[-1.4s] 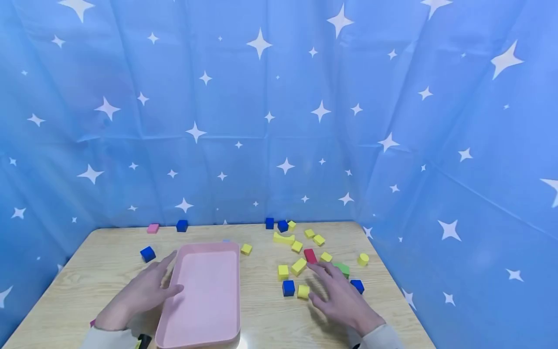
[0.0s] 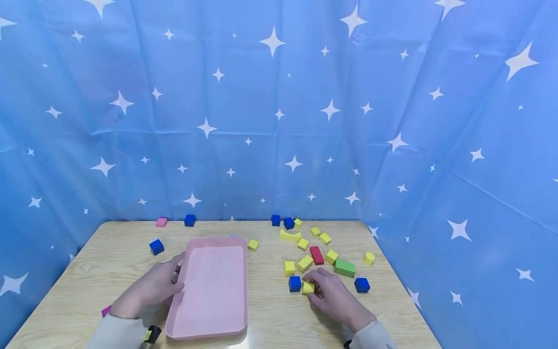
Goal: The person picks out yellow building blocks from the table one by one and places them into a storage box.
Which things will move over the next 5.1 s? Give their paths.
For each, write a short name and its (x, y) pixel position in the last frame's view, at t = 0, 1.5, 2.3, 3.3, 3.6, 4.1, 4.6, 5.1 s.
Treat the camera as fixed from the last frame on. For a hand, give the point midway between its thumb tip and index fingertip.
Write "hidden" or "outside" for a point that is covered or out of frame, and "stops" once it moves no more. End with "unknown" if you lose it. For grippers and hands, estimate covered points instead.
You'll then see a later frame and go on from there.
yellow cylinder block: (308, 288) (300, 270) (265, 263) (224, 283) (224, 287) stops
right hand: (311, 290) (304, 271) (267, 266) (228, 290) (227, 293) (227, 287) (232, 271) (244, 251)

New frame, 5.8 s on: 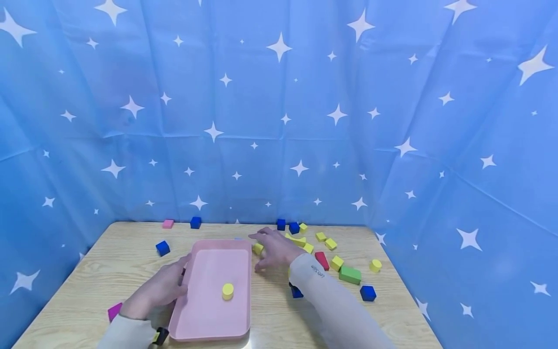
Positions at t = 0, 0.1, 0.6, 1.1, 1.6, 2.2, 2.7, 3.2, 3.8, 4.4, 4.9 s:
flat yellow square block: (258, 248) (258, 248) (259, 249) (261, 251) (264, 250) (267, 245) (252, 252) (236, 266) (237, 277) stops
right hand: (258, 252) (258, 253) (257, 254) (263, 255) (266, 253) (269, 249) (252, 257) (238, 271) (237, 275) (241, 271) (259, 269)

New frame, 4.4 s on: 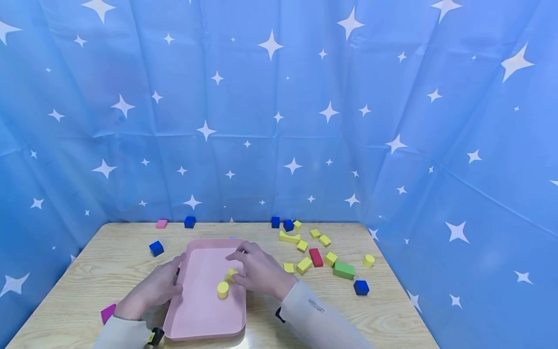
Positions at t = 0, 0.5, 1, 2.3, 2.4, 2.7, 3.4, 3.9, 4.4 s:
yellow cube block: (289, 269) (289, 269) (289, 269) (285, 272) (285, 271) (283, 273) (278, 275) (269, 276) (258, 277)
right hand: (236, 269) (254, 267) (278, 266) (284, 275) (283, 275) (282, 277) (279, 276) (269, 279) (258, 282)

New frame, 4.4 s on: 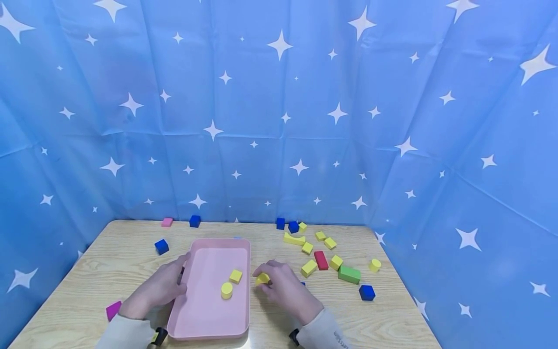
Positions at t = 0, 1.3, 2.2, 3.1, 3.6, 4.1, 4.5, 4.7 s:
yellow cube block: (262, 279) (230, 304) (218, 314) stops
right hand: (263, 283) (227, 310) (228, 313) (257, 289) (292, 270) (329, 259) (352, 257) (362, 256)

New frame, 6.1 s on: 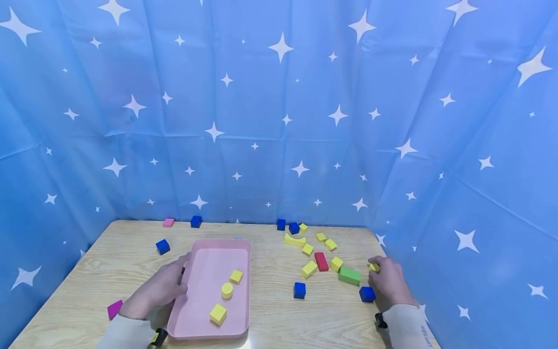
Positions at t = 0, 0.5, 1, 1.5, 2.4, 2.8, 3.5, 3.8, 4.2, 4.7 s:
yellow cylinder block: (374, 267) (371, 265) (367, 257) (346, 254) (294, 261) (272, 267) (241, 285) (236, 292) (235, 299) (236, 303)
right hand: (379, 266) (375, 264) (369, 256) (348, 254) (295, 261) (273, 268) (242, 288) (237, 296) stops

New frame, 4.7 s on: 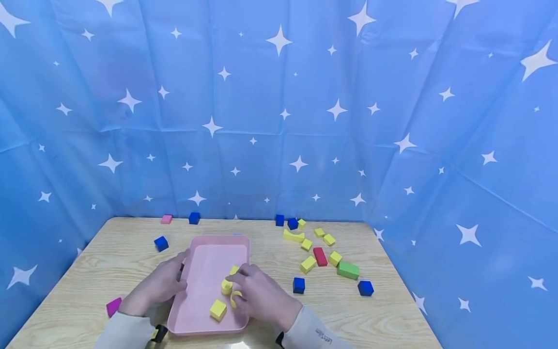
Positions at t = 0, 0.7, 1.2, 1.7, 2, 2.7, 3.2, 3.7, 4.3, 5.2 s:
yellow rectangular block: (308, 264) (308, 264) (308, 264) (308, 264) (308, 264) (308, 263) (308, 263) (307, 263) (306, 263) (289, 258)
right hand: (236, 291) (255, 279) (275, 269) (296, 260) (305, 258) (309, 263) (309, 264) (309, 265) (306, 265) (290, 261)

